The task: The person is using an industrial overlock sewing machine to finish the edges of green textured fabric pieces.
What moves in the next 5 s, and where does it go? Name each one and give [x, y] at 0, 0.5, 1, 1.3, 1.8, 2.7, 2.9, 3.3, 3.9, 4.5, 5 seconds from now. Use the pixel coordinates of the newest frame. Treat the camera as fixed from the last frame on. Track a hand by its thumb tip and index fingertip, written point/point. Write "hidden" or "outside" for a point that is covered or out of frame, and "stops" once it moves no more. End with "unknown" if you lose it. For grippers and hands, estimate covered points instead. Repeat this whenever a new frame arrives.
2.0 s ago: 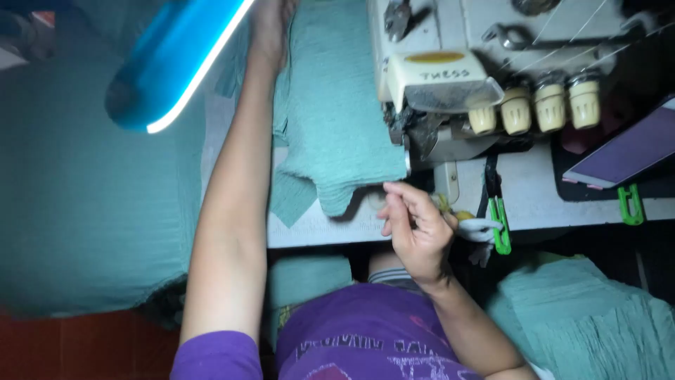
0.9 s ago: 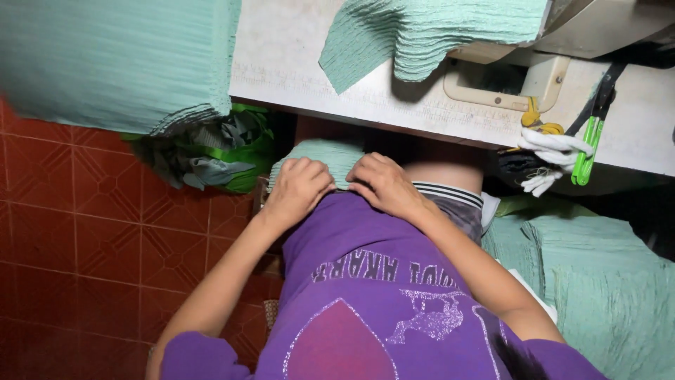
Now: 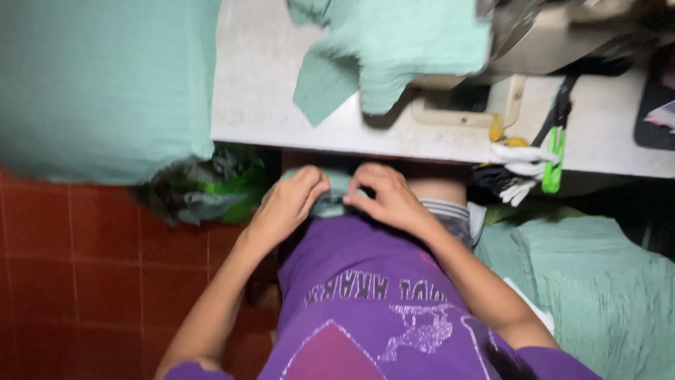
large green crinkled fabric panel: [406, 44] [406, 44] [406, 44] [406, 44] [406, 44] outside outside outside outside outside outside
small green fabric strip: [333, 192] [453, 42] [439, 42] [440, 38] [457, 39] [464, 44] [466, 46] [449, 37] outside stops
large green crinkled fabric panel: [105, 79] [105, 79] [105, 79] [105, 79] [105, 79] [105, 79] [105, 79] [105, 79] [105, 79] [96, 48] [132, 37]
left hand: [330, 184]/[322, 188] [454, 2]/[423, 11] outside/[414, 13] outside/[415, 9] outside [452, 32]/outside [449, 37]/outside [424, 44]/outside outside [149, 119]/[142, 131] [175, 149]/[192, 136]
right hand: [346, 197]/[350, 192] [519, 31]/[536, 8] [539, 65]/[537, 58] [536, 61]/[527, 42] [531, 68]/[493, 48] [516, 64]/[493, 43] [523, 61]/[496, 40] [539, 59]/[493, 30] [443, 147]/[431, 134] [331, 197]/[313, 202] [168, 19]/[153, 11]

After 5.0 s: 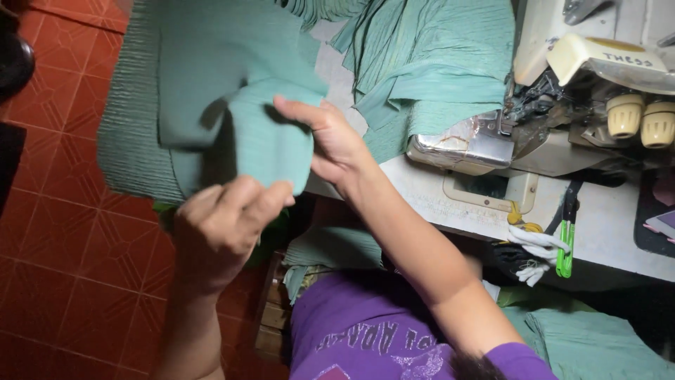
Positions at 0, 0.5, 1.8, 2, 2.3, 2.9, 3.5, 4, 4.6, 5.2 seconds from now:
large green crinkled fabric panel: [241, 106] [306, 151] [421, 168] [421, 168] [421, 168] [421, 168] [421, 168] [421, 168] [421, 168] [439, 196]
small green fabric strip: hidden hidden [349, 243] [349, 243] [349, 243] [358, 236] [379, 245] [497, 169] [589, 149] [556, 116]
left hand: [273, 190]/[287, 182] [128, 153]/[147, 138] [334, 264]/[326, 223] [339, 262]/[327, 225] [349, 274]/[339, 249] [339, 257]/[334, 258] [365, 262]/[362, 254] [431, 214]/[437, 169] [511, 157]/[508, 144] [502, 129]/[488, 128]
right hand: [282, 101]/[268, 94] [384, 187]/[357, 153] [357, 266]/[386, 277] [349, 256]/[362, 228] [376, 258]/[396, 254] [353, 270]/[361, 258] [376, 252]/[372, 246] [438, 222]/[436, 210] [505, 175]/[500, 169] [452, 193]/[451, 183]

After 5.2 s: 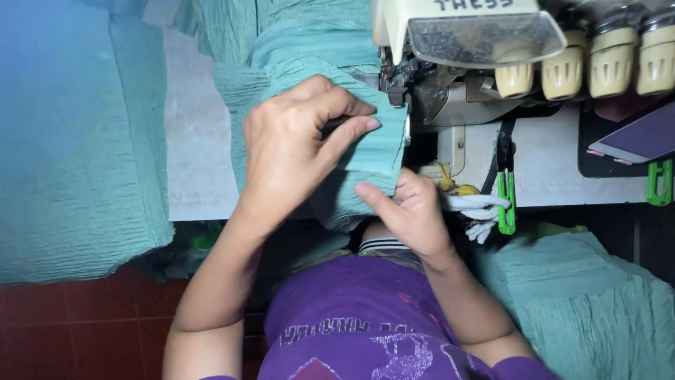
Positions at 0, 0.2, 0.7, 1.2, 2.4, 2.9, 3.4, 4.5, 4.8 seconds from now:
large green crinkled fabric panel: [353, 190] [352, 190] [355, 183] [355, 182] [363, 162] [342, 125] [297, 47] [308, 10] [308, 10]
small green fabric strip: [374, 142] [364, 130] [366, 127] [353, 131] [288, 40] hidden hidden hidden hidden
left hand: [376, 114]/[362, 115] [369, 104]/[350, 114] [372, 85]/[350, 90] [362, 139]/[349, 137] [352, 103]/[364, 51] unknown
right hand: [362, 188]/[360, 173] [352, 199]/[350, 182] [368, 175]/[367, 149] [371, 184]/[368, 157] [370, 209]/[406, 166] [377, 187]/[393, 153] [378, 152]/[378, 113] [304, 265]/[303, 255] [295, 272]/[301, 259]

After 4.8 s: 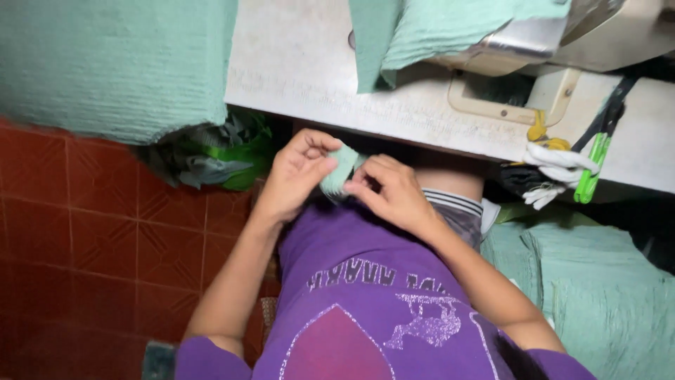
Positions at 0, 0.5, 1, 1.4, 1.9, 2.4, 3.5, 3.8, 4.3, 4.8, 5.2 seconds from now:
small green fabric strip: [340, 171] [409, 99] [438, 169] [409, 47] outside outside outside outside [545, 6] [546, 3] [539, 4]
left hand: [334, 159]/[334, 144] [425, 134]/[448, 79] [458, 173]/[480, 135] [417, 0]/outside outside outside outside outside outside outside outside
right hand: [344, 190]/[352, 179] [441, 173]/[422, 137] [475, 194]/[474, 153] [482, 138]/[475, 123] outside [638, 59]/[626, 44] [618, 38]/outside [611, 40]/[558, 9] [583, 41]/[537, 31] [583, 43]/[543, 13] [581, 41]/[544, 7]

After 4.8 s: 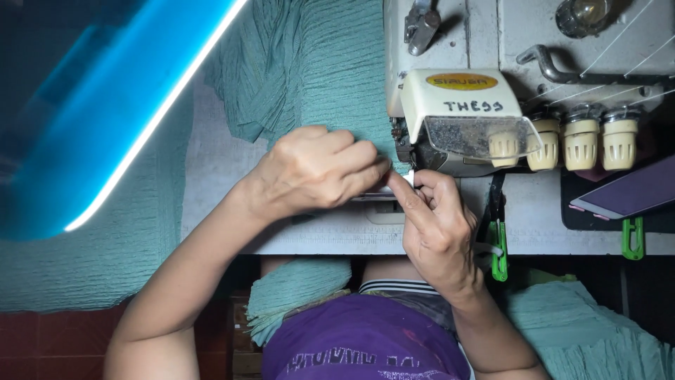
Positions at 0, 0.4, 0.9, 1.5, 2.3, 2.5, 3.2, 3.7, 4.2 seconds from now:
large green crinkled fabric panel: [343, 79] [343, 79] [344, 58] [345, 37] [334, 70] stops
small green fabric strip: [390, 167] [385, 168] [372, 175] [371, 137] [332, 144] stops
large green crinkled fabric panel: [100, 248] [100, 248] [100, 248] [100, 248] [100, 248] outside outside outside [50, 171]
left hand: [387, 162]/[365, 168] [389, 150]/[371, 156] [389, 144]/[374, 146] [378, 153]/[379, 121] [165, 274]/[122, 270] [123, 266]/[108, 276] [128, 254]/[118, 258] outside [136, 260]/[148, 270]
right hand: [423, 189]/[389, 175] [422, 188]/[387, 172] [420, 190]/[388, 172] [427, 185]/[393, 163] [343, 290]/[326, 284] [307, 308]/[286, 309] [159, 270]/[145, 256] [122, 327]/[103, 283] [67, 41]/[39, 56]

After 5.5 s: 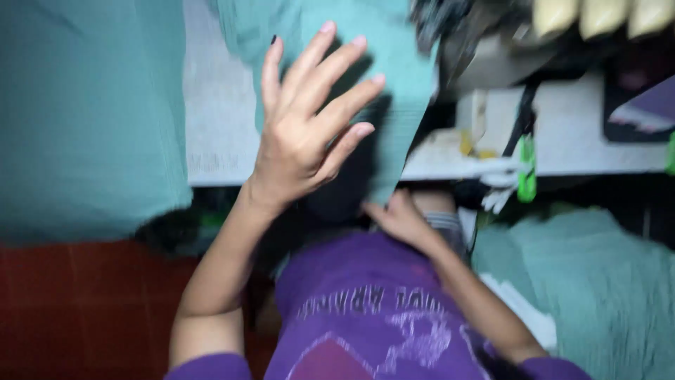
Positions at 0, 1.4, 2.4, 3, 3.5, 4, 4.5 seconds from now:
large green crinkled fabric panel: [374, 116] [359, 106] [359, 106] [359, 106] [376, 142] [376, 138] [373, 132]
small green fabric strip: hidden [368, 244] [296, 71] [407, 135] [411, 80] [408, 75] [412, 52]
left hand: [371, 128]/[376, 92] [362, 262]/[363, 243] [334, 117]/[319, 47] [386, 142]/[389, 102] [400, 48]/[394, 52] [398, 47]/[395, 50] [408, 73]/[389, 37]
right hand: [373, 202]/[366, 177] [377, 232]/[371, 229] [357, 171]/[338, 134] [386, 126]/[379, 127] [395, 140]/[401, 137] [401, 140]/[398, 130] [406, 136]/[407, 115]

